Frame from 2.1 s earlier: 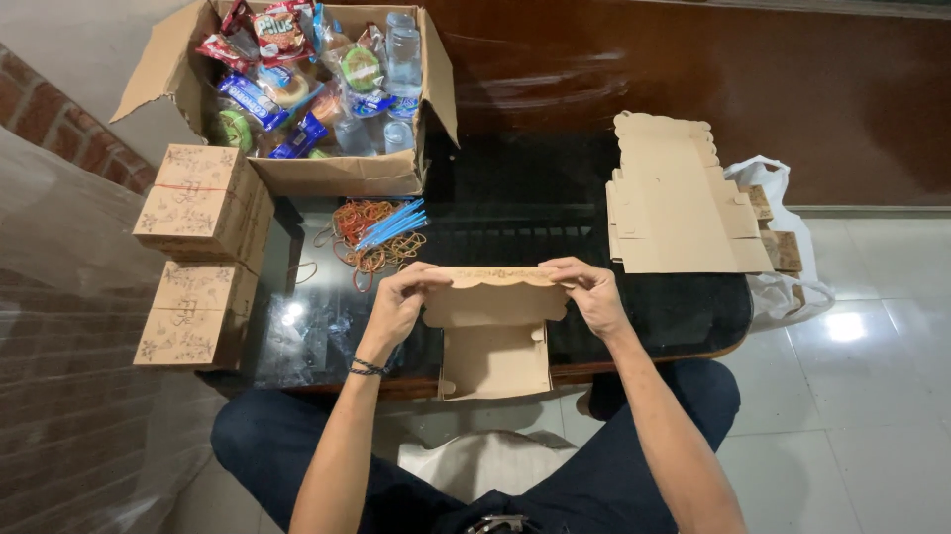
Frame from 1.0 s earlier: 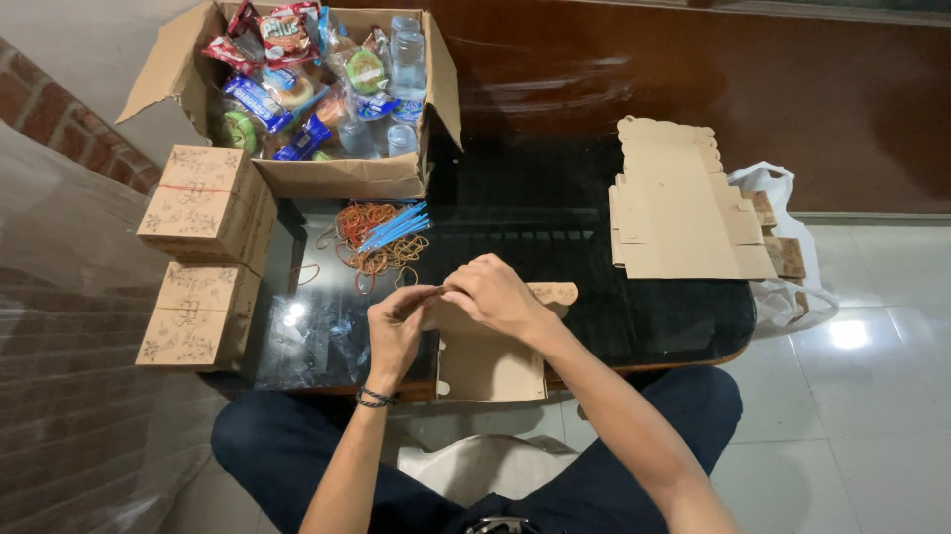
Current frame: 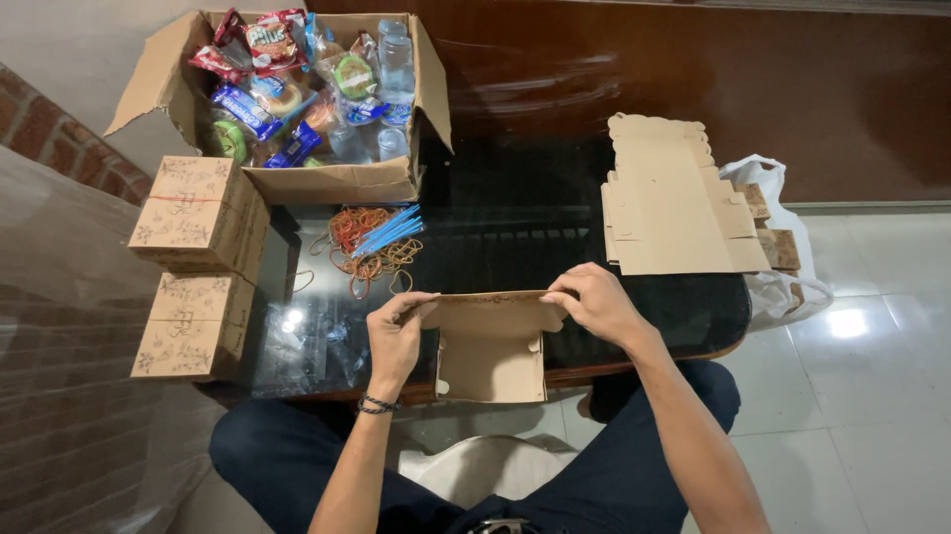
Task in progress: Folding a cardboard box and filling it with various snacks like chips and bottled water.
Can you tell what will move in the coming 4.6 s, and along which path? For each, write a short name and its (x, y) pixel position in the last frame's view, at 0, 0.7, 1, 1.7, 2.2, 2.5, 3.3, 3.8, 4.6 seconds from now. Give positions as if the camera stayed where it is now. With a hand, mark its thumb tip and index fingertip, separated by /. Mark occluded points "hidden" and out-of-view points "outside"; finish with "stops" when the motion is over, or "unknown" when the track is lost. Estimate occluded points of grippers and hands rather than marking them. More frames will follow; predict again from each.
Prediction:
small scalloped cardboard box: (490, 347) (497, 353) (499, 351) (499, 342) (502, 339) (503, 339) (506, 328) stops
left hand: (428, 302)/(438, 294) (425, 313)/(442, 303) (427, 314)/(443, 302) (425, 321)/(432, 294) (428, 318)/(434, 310) (429, 319)/(438, 313) (415, 318)/(435, 306) (430, 316)/(438, 309) (439, 319)/(447, 315)
right hand: (547, 299)/(549, 301) (443, 311)/(455, 307) (489, 302)/(502, 304) (546, 286)/(560, 249) (460, 322)/(455, 341) (431, 313)/(443, 322) (438, 330)/(443, 331) (452, 315)/(454, 317) (453, 322)/(451, 320)

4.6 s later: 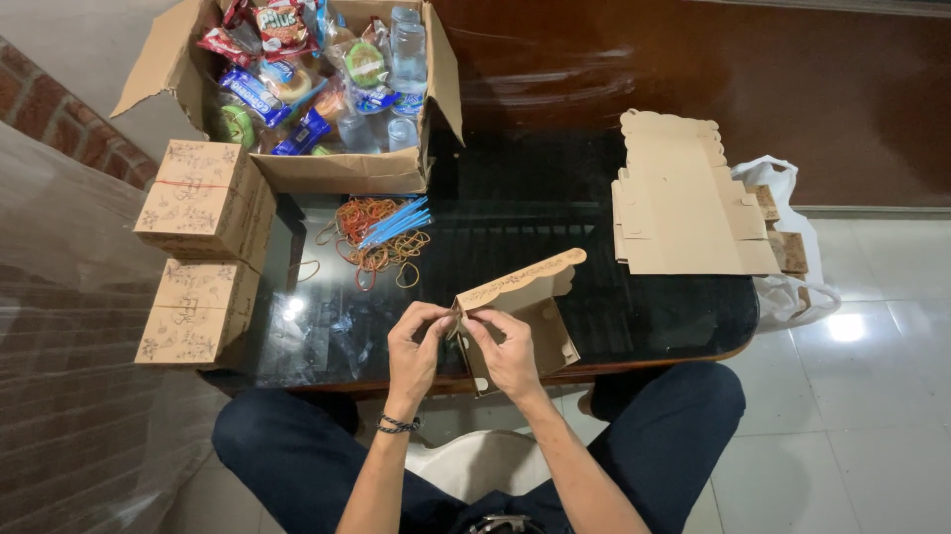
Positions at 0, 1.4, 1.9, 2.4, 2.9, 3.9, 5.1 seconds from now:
small scalloped cardboard box: (520, 320) (521, 318) (522, 315) (499, 328) (485, 332) (456, 327) (458, 329)
left hand: (448, 313)/(456, 310) (454, 320)/(463, 312) (463, 321)/(457, 290) (436, 318)/(433, 287) (411, 307)/(410, 273) (510, 312)/(511, 320) (500, 315)/(511, 319)
right hand: (462, 317)/(461, 315) (467, 319)/(462, 317) (472, 317)/(465, 322) (493, 315)/(490, 319) (545, 302)/(548, 293) (526, 313)/(520, 309) (521, 310)/(514, 307)

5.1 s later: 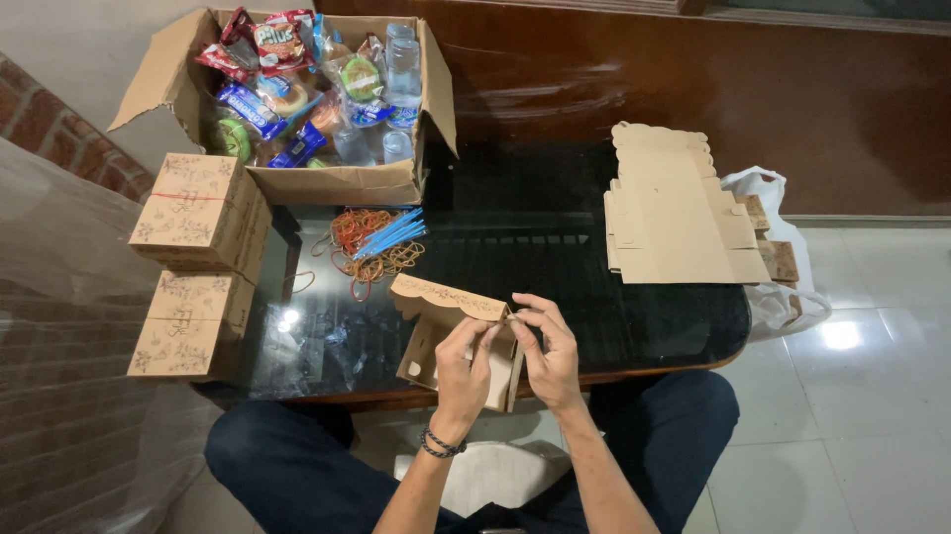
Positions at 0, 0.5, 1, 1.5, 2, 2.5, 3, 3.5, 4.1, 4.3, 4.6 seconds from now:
small scalloped cardboard box: (453, 338) (457, 338) (456, 340) (455, 333) (454, 332) (453, 328) (453, 332) (452, 343) (451, 344) (458, 345) (490, 333)
left hand: (495, 325)/(505, 328) (507, 325)/(515, 330) (512, 327)/(519, 331) (514, 326)/(515, 320) (511, 325)/(518, 318) (515, 326)/(518, 312) (510, 324)/(518, 313) (506, 322)/(520, 318) (501, 328)/(515, 316) (508, 329)/(512, 311) (480, 361)/(485, 344)
right hand: (515, 320)/(508, 316) (522, 320)/(515, 321) (523, 319)/(518, 321) (523, 321)/(517, 314) (527, 320)/(521, 315) (520, 325)/(515, 306) (521, 333)/(517, 302) (521, 327)/(520, 303) (514, 320)/(515, 300) (530, 316)/(522, 297) (556, 302)/(554, 282)

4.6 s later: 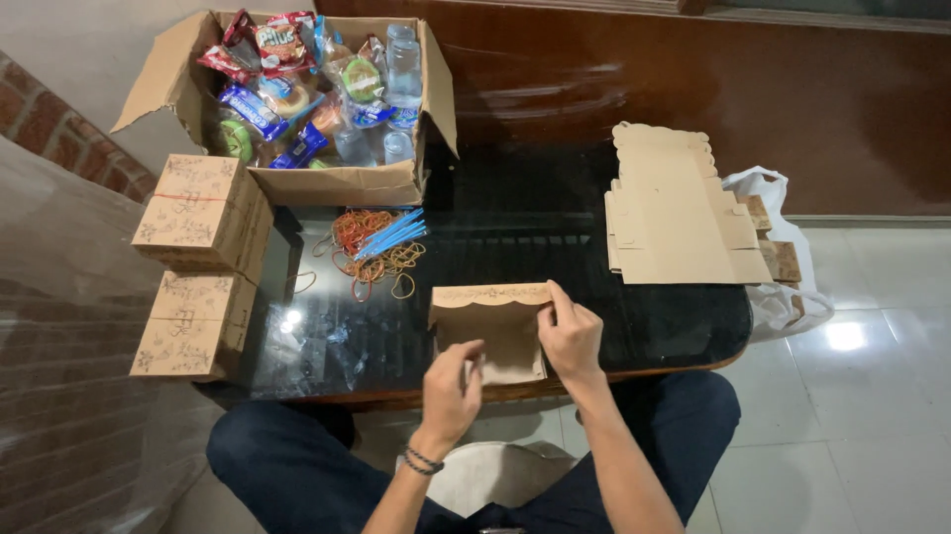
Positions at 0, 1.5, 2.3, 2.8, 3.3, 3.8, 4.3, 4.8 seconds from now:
small scalloped cardboard box: (489, 334) (495, 326) (494, 319) (494, 314) (493, 297) stops
round bun in clear wrapper: (327, 116) (327, 116) (327, 116) (327, 116) (327, 116) (327, 116) (331, 107) (352, 108)
left hand: (479, 361)/(483, 345) (445, 331)/(449, 312) (451, 331)/(455, 295) (454, 324)/(461, 290) (412, 302)/(413, 276) (348, 162)/(337, 163) (364, 149)/(339, 119) (369, 163)/(341, 116)
right hand: (555, 302)/(552, 282) (538, 295)/(538, 302) (535, 307)/(556, 275) (536, 300)/(554, 276) (582, 284)/(589, 276) (572, 296)/(580, 284) stops

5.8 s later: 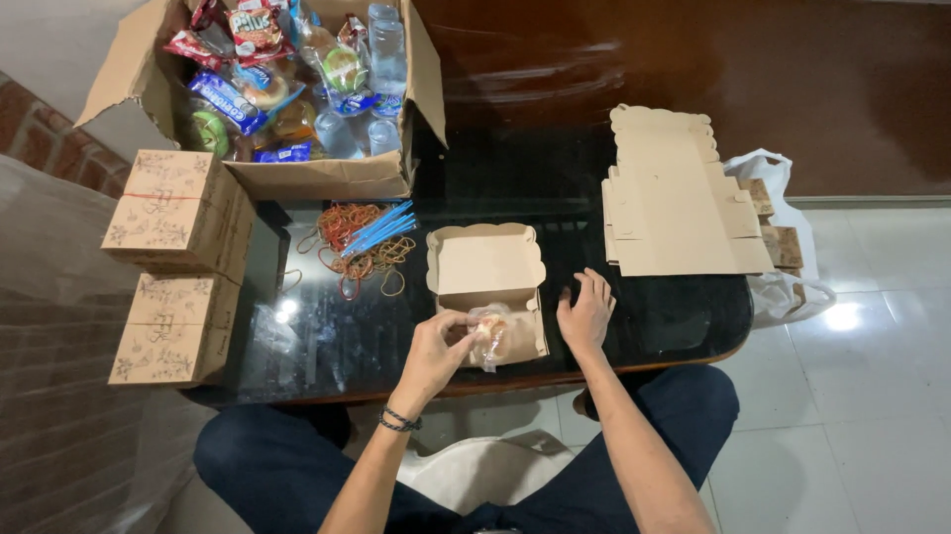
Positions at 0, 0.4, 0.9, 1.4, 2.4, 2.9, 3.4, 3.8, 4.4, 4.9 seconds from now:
sealed plastic water cup: (383, 135) (383, 135) (383, 135) (383, 135) (383, 135) (381, 124) (377, 98) (388, 192) (492, 345) (503, 316)
left hand: (480, 339)/(479, 323) (471, 330)/(472, 327) (481, 332)/(481, 331) (463, 336)/(479, 301) (385, 141)/(364, 132) (364, 121)/(351, 110) (375, 88)/(368, 54) (358, 191)/(361, 201) (508, 354)/(494, 325) (520, 334)/(491, 306)

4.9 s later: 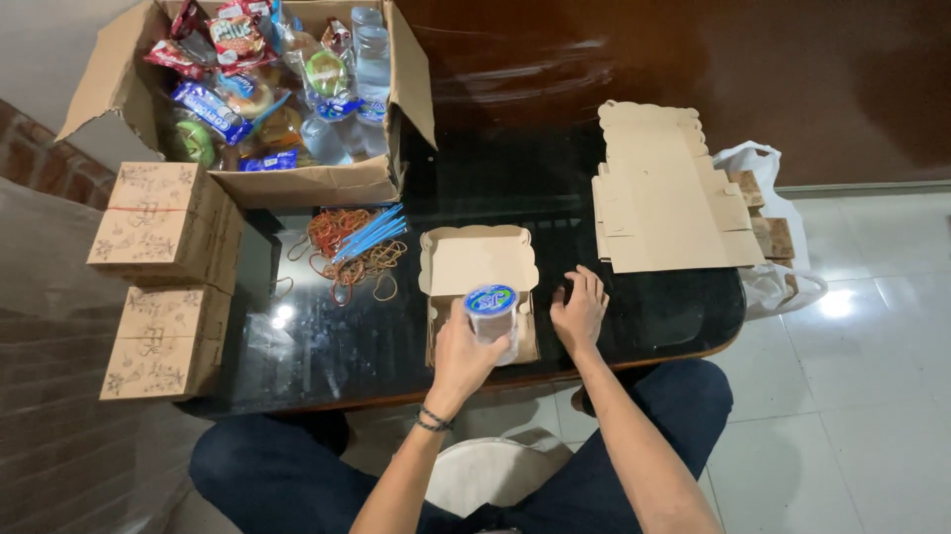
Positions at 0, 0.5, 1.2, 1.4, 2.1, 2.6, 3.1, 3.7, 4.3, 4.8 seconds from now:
sealed plastic water cup: (493, 322) (505, 332) stops
small dark blue snack packet: (269, 162) (269, 162) (269, 162) (269, 162) (269, 162) (269, 162) (269, 162) (265, 159) (275, 150) (424, 313)
left hand: (510, 340)/(482, 312) (519, 347)/(475, 311) (503, 349)/(509, 319) (502, 349)/(510, 317) (508, 354)/(475, 330) (511, 356)/(477, 335) (356, 157)/(335, 136) (323, 159)/(292, 169) (294, 169)/(290, 163) (424, 325)/(435, 311)
right hand: (561, 289)/(566, 279) (560, 290)/(565, 280) (539, 303)/(541, 268) (540, 303)/(542, 268) (534, 293)/(540, 267) (533, 292)/(543, 268) (539, 292)/(546, 270) (541, 290)/(548, 267) (543, 290)/(550, 270) (547, 299)/(551, 271)

